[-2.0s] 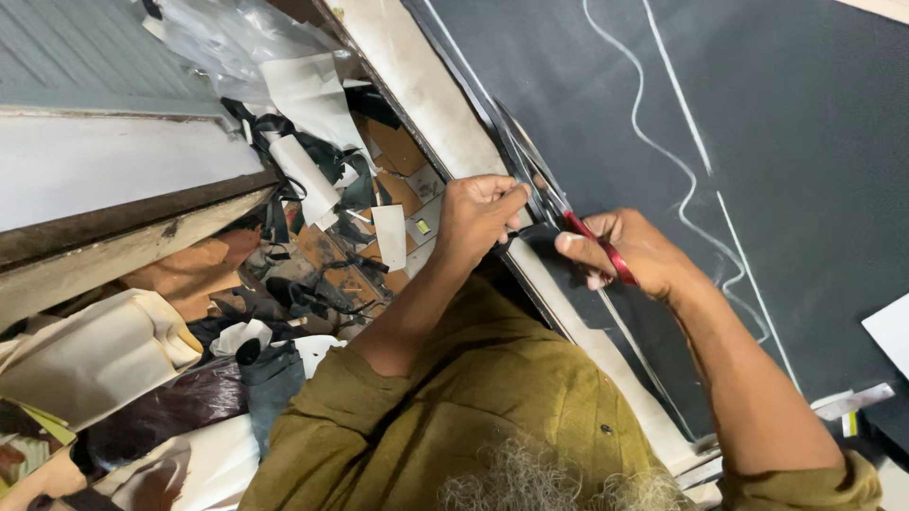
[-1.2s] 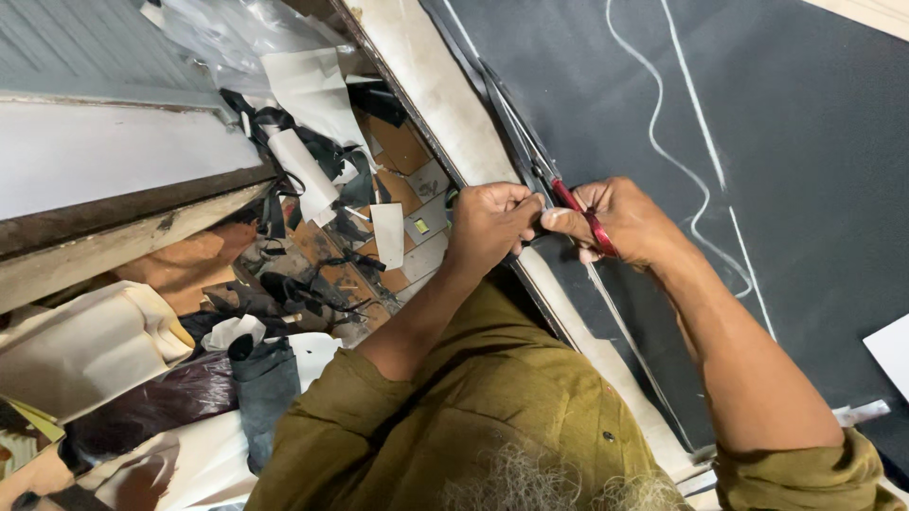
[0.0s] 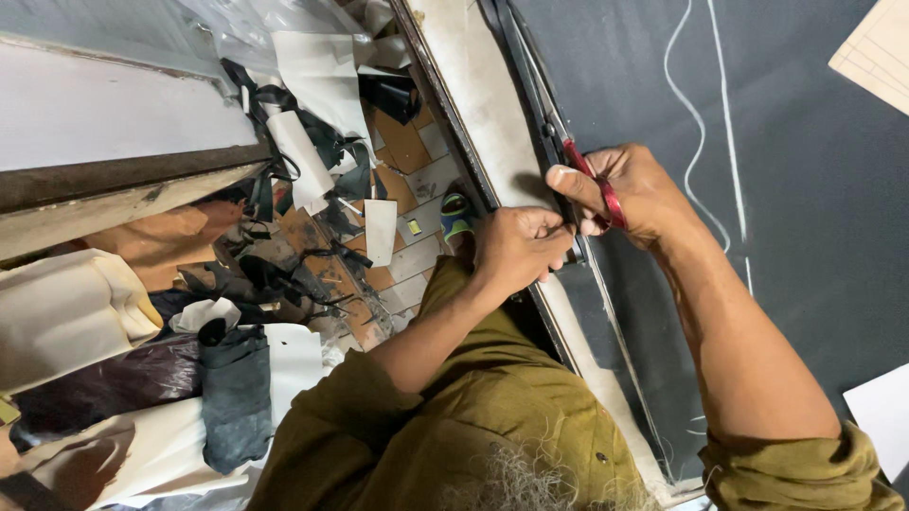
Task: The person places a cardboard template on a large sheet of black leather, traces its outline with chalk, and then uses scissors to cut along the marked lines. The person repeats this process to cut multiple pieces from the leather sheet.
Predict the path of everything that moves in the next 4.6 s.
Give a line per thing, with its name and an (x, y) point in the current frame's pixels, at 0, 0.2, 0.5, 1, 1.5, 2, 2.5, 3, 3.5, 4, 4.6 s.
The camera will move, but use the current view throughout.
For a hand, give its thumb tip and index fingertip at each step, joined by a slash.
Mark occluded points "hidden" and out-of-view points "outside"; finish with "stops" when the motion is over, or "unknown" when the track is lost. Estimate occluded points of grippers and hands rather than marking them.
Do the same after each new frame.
red-handled scissors: (558, 132) (553, 102) (546, 91) (531, 53) (517, 11) outside outside outside (734, 412) outside outside
thin black leather strip: (574, 248) (577, 251) (580, 250) (580, 252) (582, 253) (582, 258) (490, 256) (475, 268) (621, 385) outside outside
short cardboard template with circle mark: (881, 50) (881, 50) (881, 50) (881, 50) (881, 50) (881, 50) (881, 50) (881, 50) (881, 50) (881, 50) outside
left hand: (573, 231)/(570, 241) (575, 230)/(572, 239) (574, 230)/(571, 239) (575, 231)/(571, 242) (574, 229)/(569, 244) (573, 233)/(569, 246) (493, 258)/(485, 266) (464, 266)/(457, 274) (700, 470)/(698, 463) outside outside
right hand: (549, 174)/(577, 205) (554, 133)/(574, 177) (532, 134)/(573, 169) (518, 91)/(559, 127) (501, 47)/(547, 87) (486, 16)/(532, 68) (524, 4)/(578, 57) (500, 3)/(581, 5) (700, 438)/(695, 445) outside outside

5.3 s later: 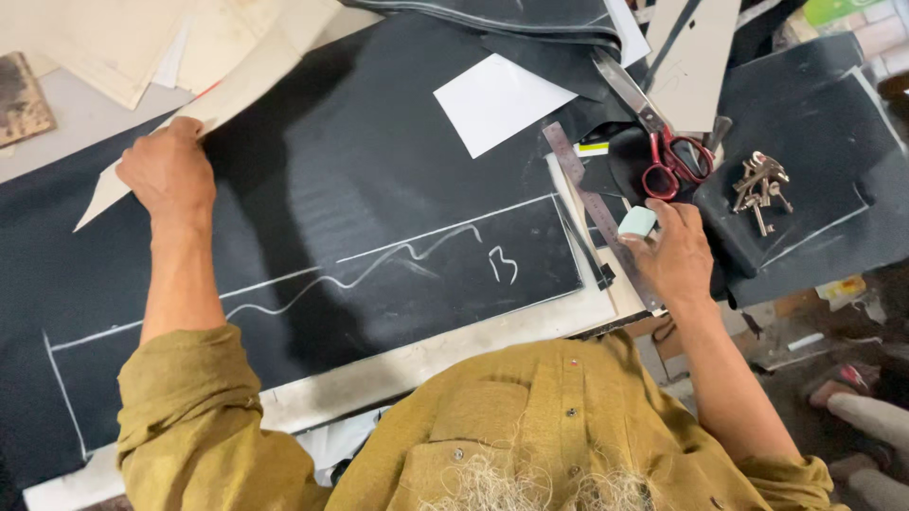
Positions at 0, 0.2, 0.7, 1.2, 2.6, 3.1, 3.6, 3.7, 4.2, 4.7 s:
pale green tailor's chalk: (636, 223) (638, 223) (633, 248) (637, 258) hidden hidden hidden hidden hidden hidden
short cardboard template with circle mark: (227, 92) (247, 113) (285, 129) (263, 143) (456, 279) (471, 273) (463, 278) (466, 275) (471, 271) (474, 270)
long cardboard template with red mark: (185, 135) (211, 148) (227, 181) (261, 201) stops
left hand: (197, 145)/(195, 130) (246, 182)/(226, 157) (294, 200)/(262, 187) (255, 164)/(247, 146) (402, 328)/(373, 295) (392, 323)/(361, 285) (386, 316)/(352, 274) (386, 316)/(350, 274) (373, 320)/(349, 279) (379, 316)/(351, 276)
right hand: (623, 236)/(649, 200) (629, 233)/(644, 216) (632, 248)/(635, 244) (633, 256)/(633, 248) (555, 265)/(562, 219) (554, 272)/(563, 221) (554, 269)/(566, 219) (555, 268)/(566, 218) (559, 267)/(565, 219) (563, 270)/(570, 222)

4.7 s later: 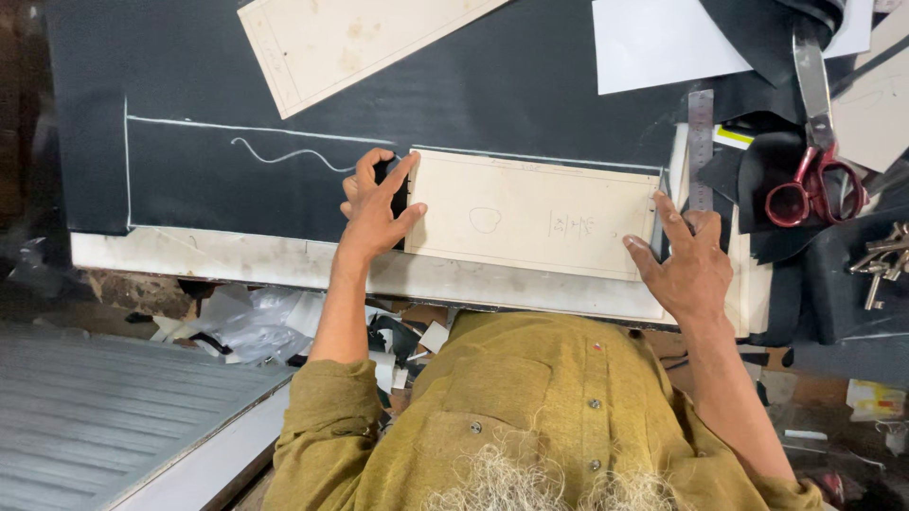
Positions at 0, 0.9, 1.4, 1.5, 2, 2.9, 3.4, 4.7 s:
pale green tailor's chalk: hidden hidden hidden hidden (596, 185) (730, 180) (819, 176) (643, 218)
short cardboard template with circle mark: (533, 214) (532, 215) (524, 213) (523, 214) (498, 215) (501, 206) (523, 207) (323, 44)
left hand: (426, 213)/(418, 162) (425, 214)/(414, 162) (524, 245)/(515, 191) (559, 259)/(550, 202) (556, 257)/(543, 201) (559, 256)/(546, 202) (554, 250)/(538, 194) (281, 109)/(259, 96)
right hand: (629, 249)/(664, 202) (626, 247)/(660, 198) (629, 249)/(661, 199) (629, 249)/(662, 200) (589, 203)/(590, 174) (523, 168)/(506, 157) (817, 191)/(849, 161) (668, 230)/(645, 210)

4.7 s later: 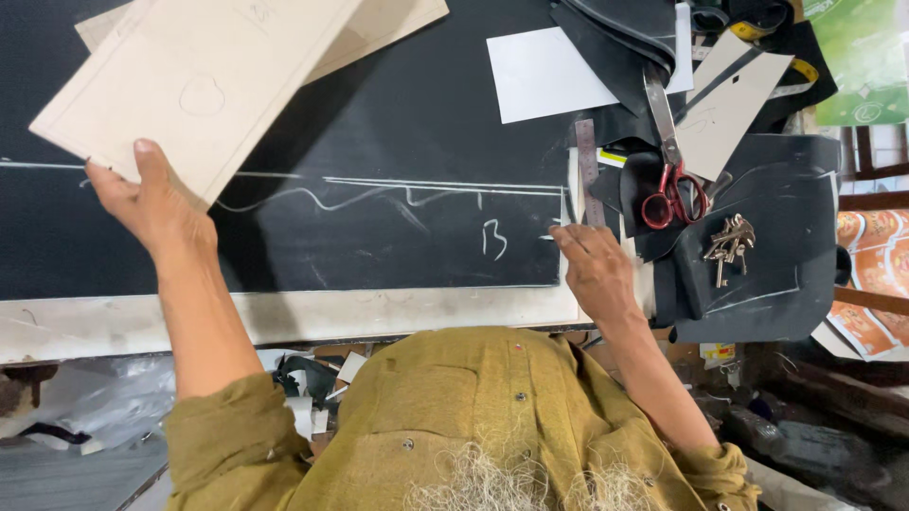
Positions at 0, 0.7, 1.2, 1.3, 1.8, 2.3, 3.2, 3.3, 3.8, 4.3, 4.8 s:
red-handled scissors: (670, 153) (675, 164) (705, 150) (700, 166) (616, 203) (612, 196) (576, 197) (553, 192) (535, 193) (505, 191) (465, 186)
pale green tailor's chalk: (551, 237) hidden hidden hidden (722, 218) stops
short cardboard template with circle mark: (206, 78) (256, 137) stops
left hand: (149, 147)/(114, 131) (549, 278)/(540, 257) (555, 267)/(549, 251) (548, 264)/(547, 250) (541, 261)/(547, 246) stops
right hand: (573, 246)/(552, 230) (669, 216)/(697, 191) (696, 192)/(693, 196) (698, 222)/(696, 223) (648, 225)/(672, 227) (636, 227)/(663, 220) (592, 227)/(617, 218) (578, 221)/(600, 215) (554, 223)/(588, 210) (524, 221)/(559, 204) (484, 215)/(521, 202)

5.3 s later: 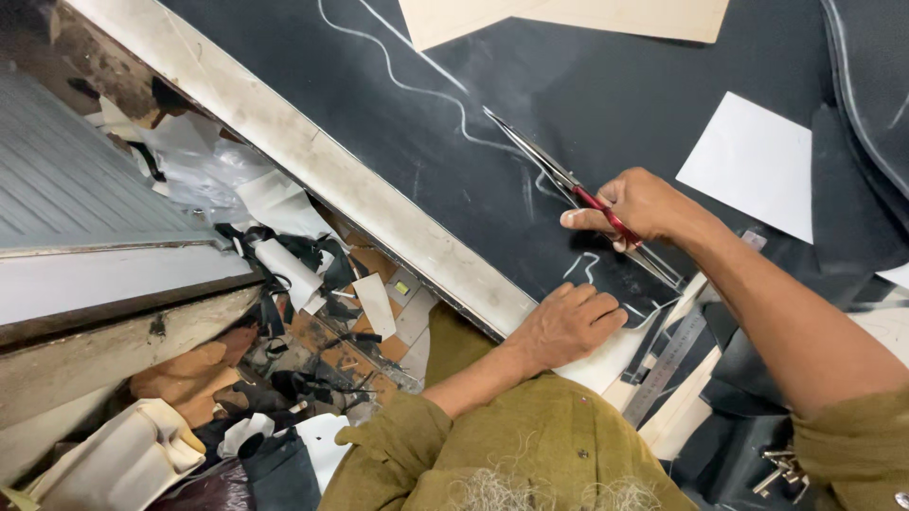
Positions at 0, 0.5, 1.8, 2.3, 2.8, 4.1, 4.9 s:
red-handled scissors: (565, 182) (539, 158) (513, 140) (496, 127) (487, 113) (405, 36) (369, 3)
left hand: (607, 328)/(616, 320) (607, 326)/(613, 319) (411, 33)/outside (380, 118)/(352, 46) (385, 116)/(351, 44) (378, 107)/(343, 40) (377, 109)/(344, 43)
right hand: (561, 225)/(607, 237) (536, 198)/(580, 209) (504, 195)/(550, 196) (500, 168)/(539, 176) (483, 152)/(522, 155) (402, 80)/(443, 82) (368, 42)/(405, 42)

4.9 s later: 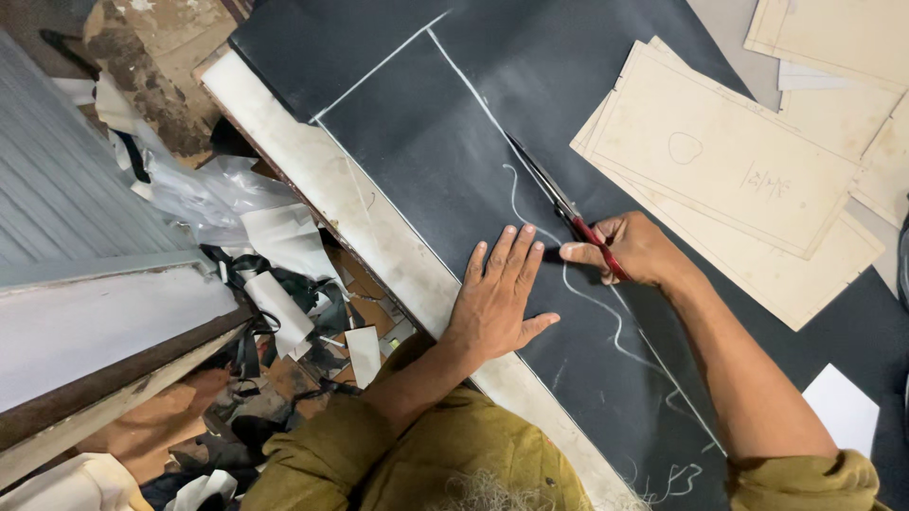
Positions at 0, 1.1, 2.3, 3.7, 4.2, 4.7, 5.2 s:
red-handled scissors: (568, 213) (514, 140) (481, 109) (306, 158) (288, 141) (304, 108) (312, 105)
left hand: (556, 315)/(534, 241) (555, 311)/(532, 236) (542, 316)/(526, 245) (293, 40)/(310, 6) stops
right hand: (560, 249)/(597, 262) (504, 173)/(546, 192) (465, 157)/(511, 168) (269, 179)/(247, 199) (252, 145)/(233, 178) (283, 120)/(252, 155) (293, 103)/(274, 144)

